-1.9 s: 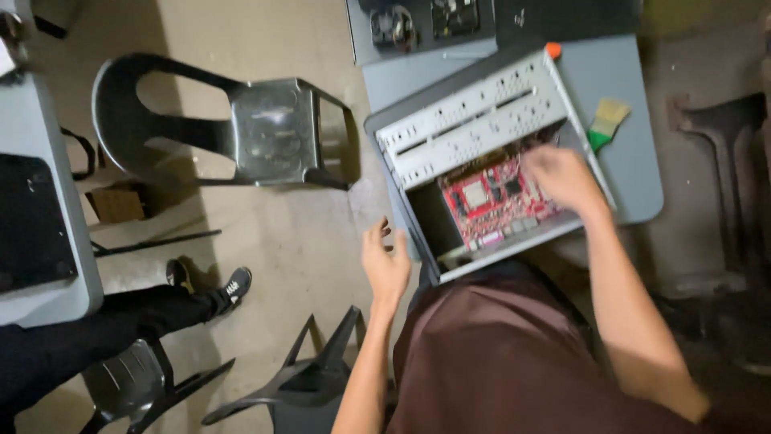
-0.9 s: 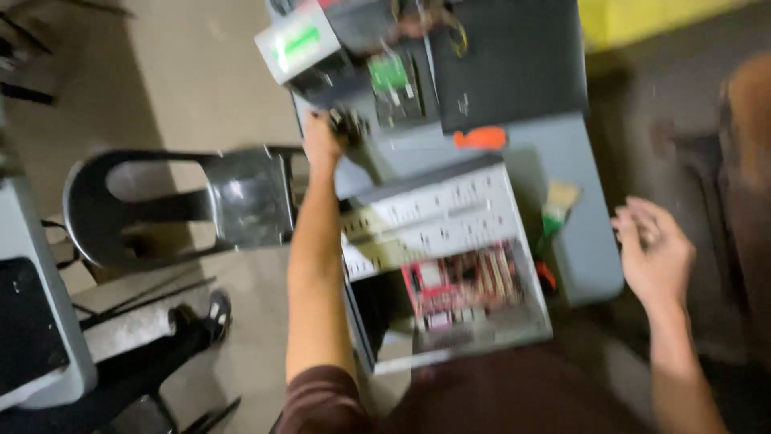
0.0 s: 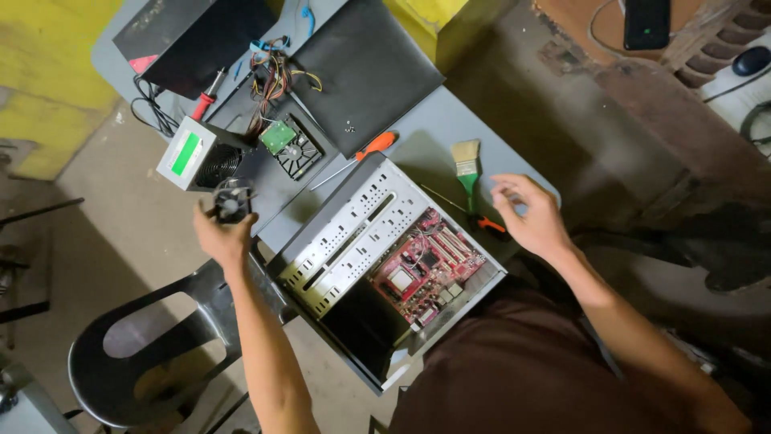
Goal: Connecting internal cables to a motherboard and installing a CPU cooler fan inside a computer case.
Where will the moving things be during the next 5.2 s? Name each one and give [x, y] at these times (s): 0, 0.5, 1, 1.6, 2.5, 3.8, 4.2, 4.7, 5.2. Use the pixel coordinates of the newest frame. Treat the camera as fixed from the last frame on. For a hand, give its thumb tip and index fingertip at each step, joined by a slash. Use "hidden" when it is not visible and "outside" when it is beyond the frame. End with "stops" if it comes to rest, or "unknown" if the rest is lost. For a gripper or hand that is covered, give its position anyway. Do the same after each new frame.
black CPU cooler fan with heatsink: [231, 204] [338, 304] [367, 353] [398, 300] [396, 286] [398, 284] [395, 284] [394, 289] [404, 277]
left hand: [254, 216]/[201, 199] [354, 321]/[291, 286] [378, 394]/[312, 344] [361, 319]/[367, 308] [385, 297]/[386, 292] [385, 293]/[383, 292] [385, 290]/[384, 288] [395, 296]/[376, 284] [417, 294]/[388, 268]
right hand: [495, 197]/[492, 179] [378, 339]/[349, 269] [402, 366]/[357, 319] [417, 323]/[382, 289] [416, 303]/[384, 280] [419, 299]/[386, 278] [416, 301]/[386, 277] [417, 278]/[402, 262] [420, 272]/[420, 267]

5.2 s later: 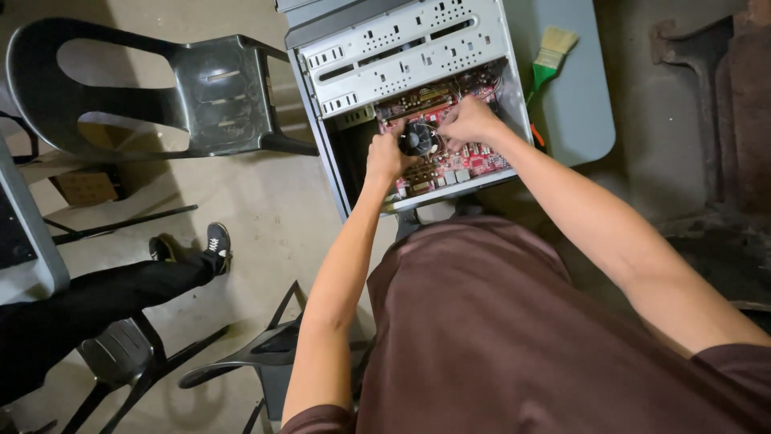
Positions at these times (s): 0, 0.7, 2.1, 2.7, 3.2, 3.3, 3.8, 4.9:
left hand: [422, 160]/[407, 120] [422, 163]/[408, 122] [428, 158]/[409, 117] [419, 150]/[407, 112] [417, 149]/[406, 113] [419, 148]/[405, 112] [423, 152]/[405, 114] [403, 133]/[412, 118]
right hand: [440, 137]/[440, 135] [428, 109]/[423, 116] [445, 134]/[442, 133] [435, 134]/[436, 126] [430, 129]/[441, 123] [430, 129]/[436, 124] [432, 130]/[439, 123] [433, 129]/[439, 110]

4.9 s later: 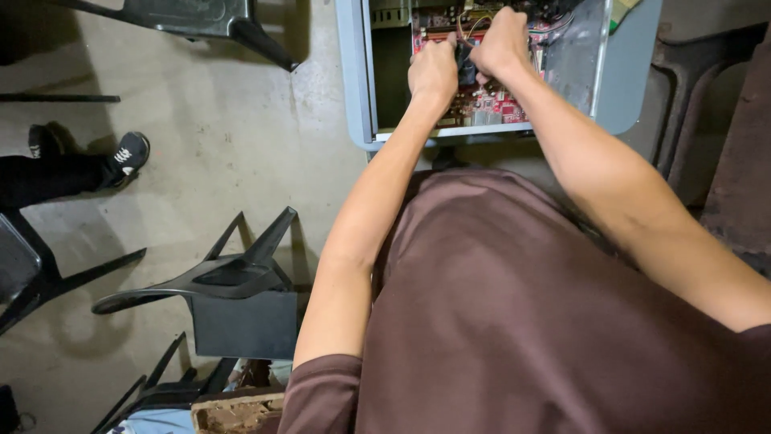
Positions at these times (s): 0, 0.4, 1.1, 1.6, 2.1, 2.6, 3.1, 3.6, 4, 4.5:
left hand: [438, 62]/[451, 46] [440, 72]/[448, 34] [450, 66]/[460, 45] [446, 61]/[464, 43] [447, 59]/[464, 38] [449, 59]/[466, 38] [445, 68]/[466, 38] [446, 107]/[451, 44] stops
right hand: [480, 64]/[492, 43] [480, 54]/[485, 57] [481, 46]/[490, 52] [483, 52]/[494, 51] [485, 59]/[491, 55] [488, 58]/[494, 53] [486, 62]/[496, 58] [476, 78]/[480, 62] [473, 86]/[477, 66] [468, 57]/[485, 70]

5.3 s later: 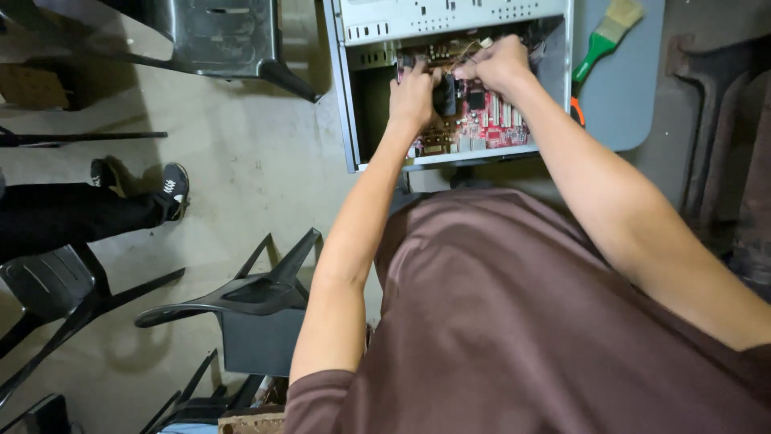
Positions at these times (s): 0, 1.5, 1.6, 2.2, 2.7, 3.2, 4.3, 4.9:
left hand: [436, 118]/[434, 81] [466, 114]/[471, 78] [468, 114]/[463, 97] [447, 119]/[466, 99] [440, 113]/[429, 124] [453, 117]/[426, 83] [441, 130]/[443, 76] [445, 126]/[440, 76]
right hand: [451, 73]/[465, 65] [469, 83]/[470, 78] [467, 81]/[471, 79] [476, 73]/[472, 67] [479, 75]/[478, 70] [475, 82]/[480, 73] [466, 97]/[475, 79] [467, 93]/[475, 81]

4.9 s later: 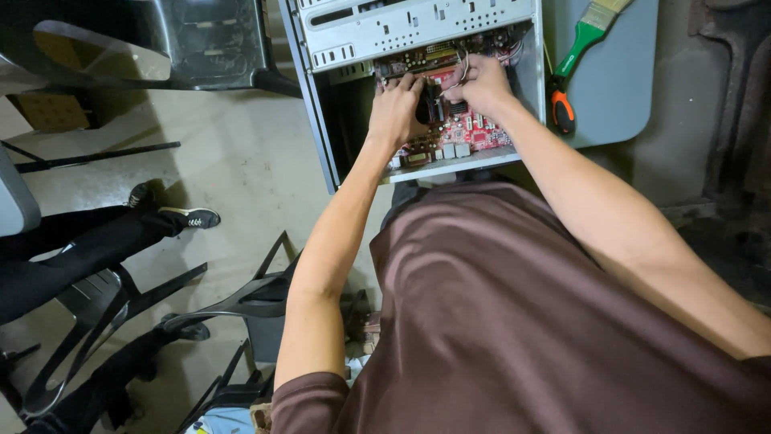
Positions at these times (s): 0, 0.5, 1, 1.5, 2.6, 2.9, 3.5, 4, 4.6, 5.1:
left hand: [429, 128]/[420, 77] [427, 130]/[420, 75] [426, 132]/[421, 76] [425, 129]/[421, 77] [383, 129]/[382, 108] [390, 105]/[388, 113] [413, 128]/[396, 81] [423, 129]/[418, 77] [425, 132]/[420, 83] [430, 122]/[421, 81]
right hand: [446, 95]/[451, 83] [447, 88]/[454, 79] [444, 93]/[446, 79] [443, 90]/[447, 69] [444, 110]/[450, 81] [443, 105]/[449, 79] [442, 108]/[450, 80] [449, 87]/[467, 64] [448, 89]/[454, 77] [444, 85]/[451, 76]

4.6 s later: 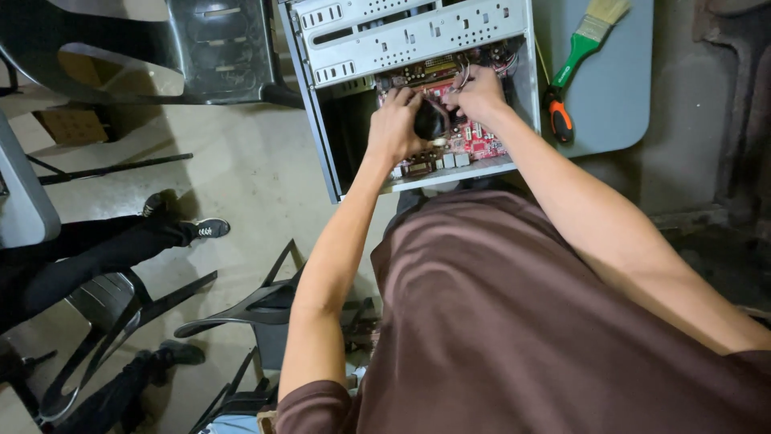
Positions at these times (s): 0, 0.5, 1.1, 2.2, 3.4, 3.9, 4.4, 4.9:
black CPU cooler fan with heatsink: [428, 119] [426, 112] [429, 113] [421, 115] stops
left hand: [425, 141]/[419, 94] [430, 132]/[420, 93] [431, 138]/[419, 92] [417, 140]/[414, 87] [389, 107]/[388, 101] [390, 126]/[394, 116] [397, 133]/[386, 127] [392, 130]/[384, 114]
right hand: [447, 99]/[452, 88] [443, 96]/[450, 87] [448, 98]/[451, 86] [463, 66]/[464, 68] [435, 115]/[441, 103] [440, 110]/[443, 101] [444, 116]/[445, 107] [442, 116]/[445, 103]

